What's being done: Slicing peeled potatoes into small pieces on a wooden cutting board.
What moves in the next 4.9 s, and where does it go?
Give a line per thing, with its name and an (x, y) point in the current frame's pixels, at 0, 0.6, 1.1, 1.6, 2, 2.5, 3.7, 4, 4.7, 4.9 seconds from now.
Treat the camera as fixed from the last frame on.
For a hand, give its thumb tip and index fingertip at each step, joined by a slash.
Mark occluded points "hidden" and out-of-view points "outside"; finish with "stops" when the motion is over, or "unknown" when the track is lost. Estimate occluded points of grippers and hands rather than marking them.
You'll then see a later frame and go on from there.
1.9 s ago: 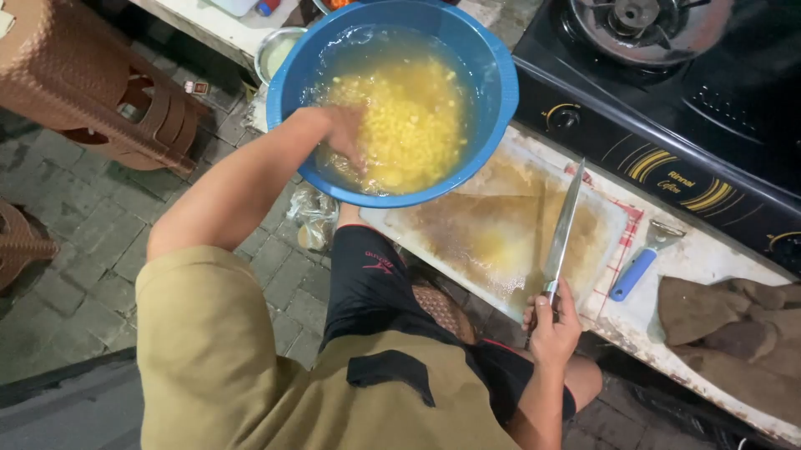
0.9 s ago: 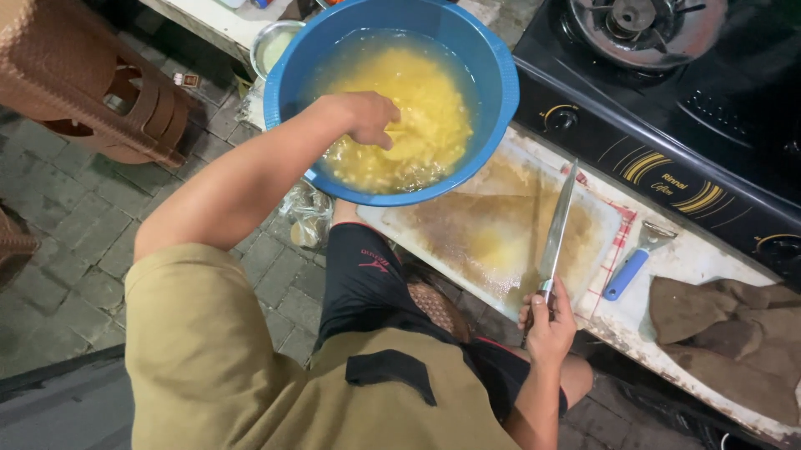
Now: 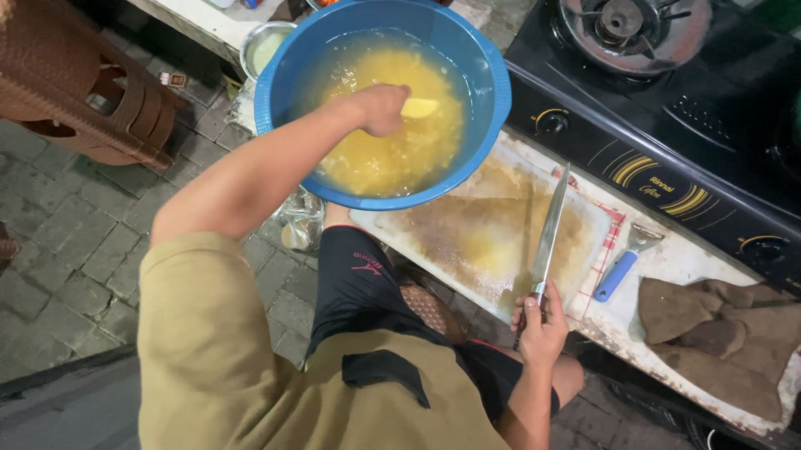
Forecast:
large kitchen knife: (548, 244) (548, 242) (546, 242) (547, 241) (545, 246) (556, 267) (509, 249) (518, 242) stops
peeled potato slice: (418, 108) (421, 112) (423, 116) (454, 127) (441, 102) (498, 259) (507, 258) (506, 248) stops
left hand: (394, 123)/(401, 100) (425, 148)/(423, 139) (420, 118)/(422, 109) (449, 117)/(458, 116) (423, 96)/(442, 93) (497, 256)/(504, 254) (502, 258)/(505, 257) (498, 265)/(501, 260) (498, 261)/(502, 257) (496, 268)/(497, 259)
right hand: (532, 299)/(547, 279) (532, 298)/(547, 279) (531, 298)/(548, 276) (531, 298)/(549, 277) (533, 297)/(546, 276) (539, 314)/(552, 297) (503, 306)/(514, 275) (509, 302)/(522, 271) (503, 297)/(510, 267) (506, 300)/(520, 267)

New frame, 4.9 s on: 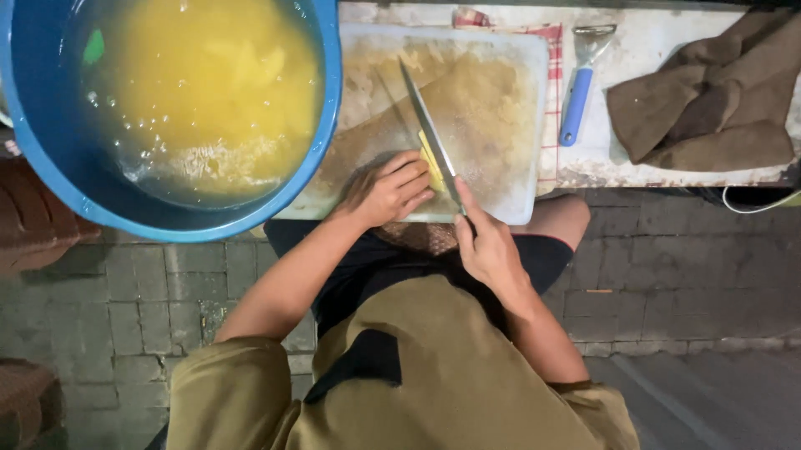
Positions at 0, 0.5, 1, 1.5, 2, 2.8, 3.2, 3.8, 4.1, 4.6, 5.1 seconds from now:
large kitchen knife: (438, 150) (440, 180) (456, 162) (486, 173) (462, 183) (456, 183) (445, 146) (438, 142) (437, 142) (431, 145) (428, 144)
peeled potato slice: (431, 164) (432, 154) (432, 161) (447, 170) (440, 178) (438, 174) (444, 172) (443, 171) (441, 171) (436, 170) (441, 164)
left hand: (434, 192)/(431, 180) (432, 181)/(432, 176) (433, 187)/(430, 170) (452, 185)/(440, 162) (452, 200)/(442, 162) (440, 195)/(439, 185) (443, 186)/(441, 183) (443, 182)/(441, 179) (445, 183)/(442, 181) (432, 186)/(429, 184) (434, 183)/(433, 182)
right hand: (461, 221)/(457, 179) (464, 244)/(457, 207) (477, 234)/(477, 195) (494, 240)/(501, 202) (480, 247)/(480, 209) (475, 245)/(475, 206) (471, 213)/(461, 166) (464, 207)/(456, 159) (455, 215)/(453, 171) (450, 217)/(449, 173) (445, 217)/(448, 176)

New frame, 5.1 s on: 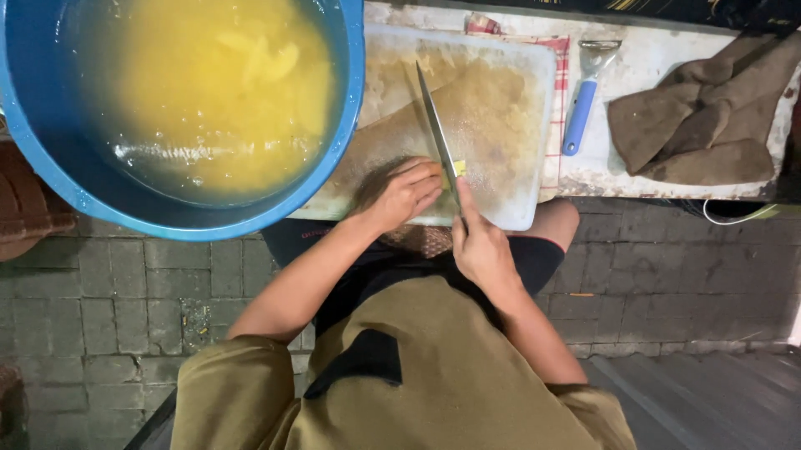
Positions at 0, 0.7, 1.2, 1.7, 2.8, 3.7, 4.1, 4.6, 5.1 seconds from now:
large kitchen knife: (444, 150) (434, 139) (430, 140) (427, 140) (424, 148) (442, 183) (522, 229) (463, 200) (450, 196)
left hand: (445, 189)/(444, 187) (434, 188)/(435, 184) (430, 190)/(435, 181) (426, 190)/(429, 184) (420, 189)/(423, 185) (462, 205)/(482, 199) (435, 140)/(444, 114) (489, 161)/(473, 117) (462, 147)/(452, 110)
right hand: (458, 223)/(462, 182) (456, 209)/(453, 159) (446, 210)/(445, 159) (444, 209)/(443, 160) (442, 214)/(439, 163) (476, 251)/(497, 228) (542, 290)/(543, 259) (466, 244)/(471, 213) (442, 246)/(460, 210)

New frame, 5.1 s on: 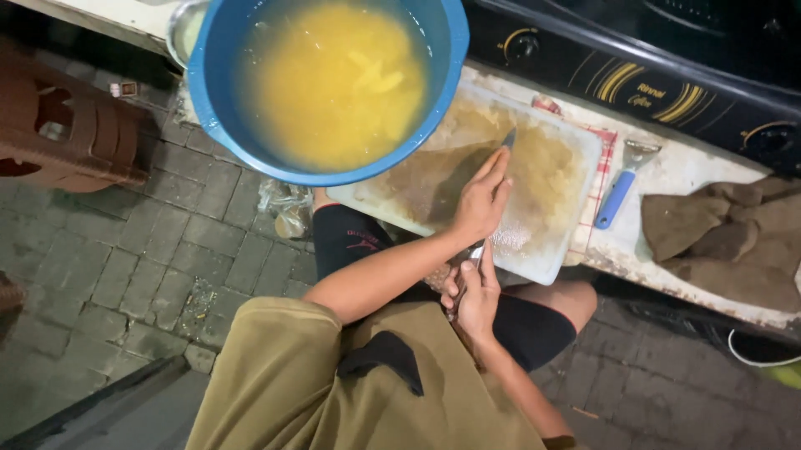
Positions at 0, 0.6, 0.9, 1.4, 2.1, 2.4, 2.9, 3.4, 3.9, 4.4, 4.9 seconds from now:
large kitchen knife: (486, 222) (434, 194) (517, 213) (500, 218) (473, 229) (497, 223) (527, 219) (516, 209) (509, 205) (518, 182) (503, 177)
peeled potato slice: hidden hidden hidden hidden (378, 45) (411, 31) (494, 207) (498, 214) stops
left hand: (508, 182)/(507, 151) outside (363, 64)/(375, 54) (381, 93)/(385, 69) (370, 52)/(374, 37) (405, 47)/(399, 29) (496, 205)/(506, 198) (494, 212)/(500, 214) stops
right hand: (466, 263)/(490, 239) (453, 271)/(460, 236) (508, 284)/(527, 251) (496, 283)/(510, 251) (480, 290)/(486, 260) (497, 286)/(507, 260) (528, 276)/(558, 244) (511, 263)/(522, 230) (508, 262)/(517, 231) (521, 234)/(524, 198) (498, 233)/(510, 198)

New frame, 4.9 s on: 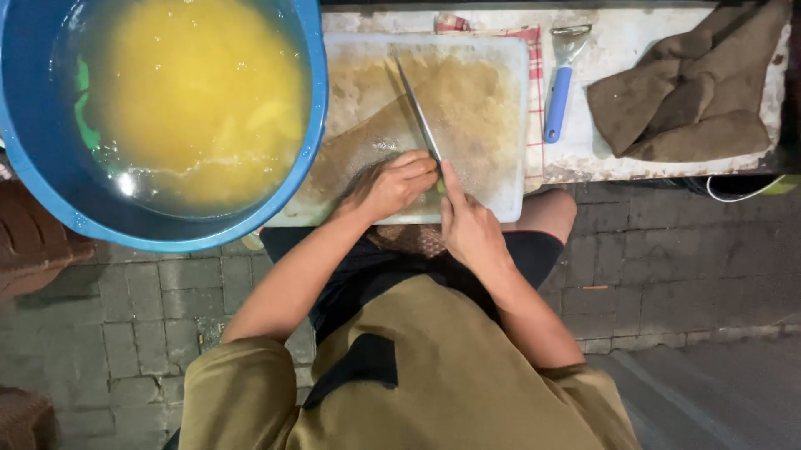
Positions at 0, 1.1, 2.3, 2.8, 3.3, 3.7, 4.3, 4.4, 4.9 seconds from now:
large kitchen knife: (429, 141) (478, 141) (439, 154) (426, 149) (425, 156) (418, 154) (414, 155) (409, 148) (406, 151)
peeled potato slice: (439, 183) (438, 173) (434, 170) (432, 171) (430, 176) (431, 176) (436, 160) stops
left hand: (437, 179)/(445, 174) (431, 179)/(443, 158) (428, 181)/(428, 185) (428, 181)/(430, 182) (426, 186)/(429, 184) (427, 183)/(431, 185) (424, 187)/(424, 188) stops
right hand: (447, 204)/(445, 162) (489, 209)/(494, 168) (462, 216)/(457, 170) (446, 212)/(444, 166) (442, 217)/(443, 171) (434, 216)/(435, 168) (427, 221)/(433, 180) (423, 215)/(425, 171) (422, 216)/(423, 165)

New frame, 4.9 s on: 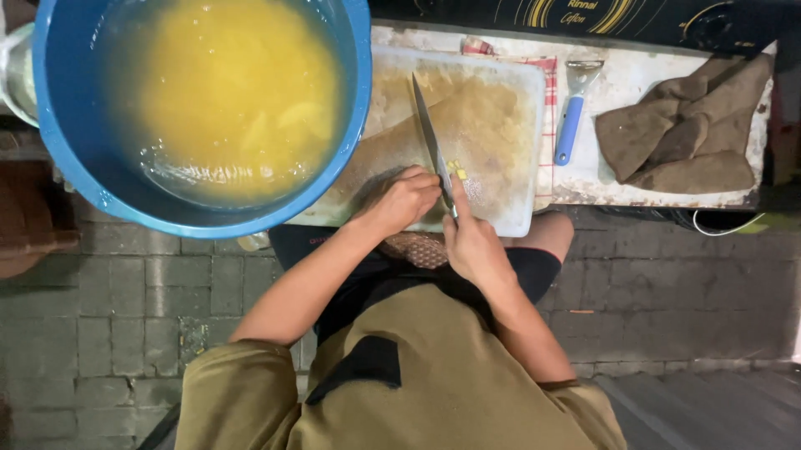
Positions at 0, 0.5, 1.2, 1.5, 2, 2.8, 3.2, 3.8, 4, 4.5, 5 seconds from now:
large kitchen knife: (437, 160) (450, 177) (544, 251) (514, 221) (482, 200) (387, 187) (445, 176) (459, 191) (464, 189) (491, 182) (486, 193)
peeled potato slice: (457, 172) (464, 184) (463, 189) (473, 195) hidden hidden hidden hidden hidden hidden hidden
peeled potato slice: hidden hidden hidden hidden hidden hidden hidden hidden hidden (426, 156) (467, 193)
left hand: (440, 194)/(438, 199) (450, 207)/(456, 193) (462, 173)/(479, 151) (482, 252)/(482, 161) (491, 180)/(484, 136) (319, 60)/outside (214, 14)/(236, 54) (250, 128)/(257, 118) (240, 104)/(227, 105) (436, 187)/(444, 181) (457, 206)/(458, 198)
right hand: (448, 222)/(451, 174) (468, 240)/(489, 199) (565, 300)/(571, 269) (521, 272)/(524, 246) (481, 250)/(491, 223) (411, 273)/(419, 227) (466, 247)/(471, 207) (473, 250)/(484, 212) (478, 249)/(486, 212) (492, 241)/(501, 213) (498, 250)/(503, 216)

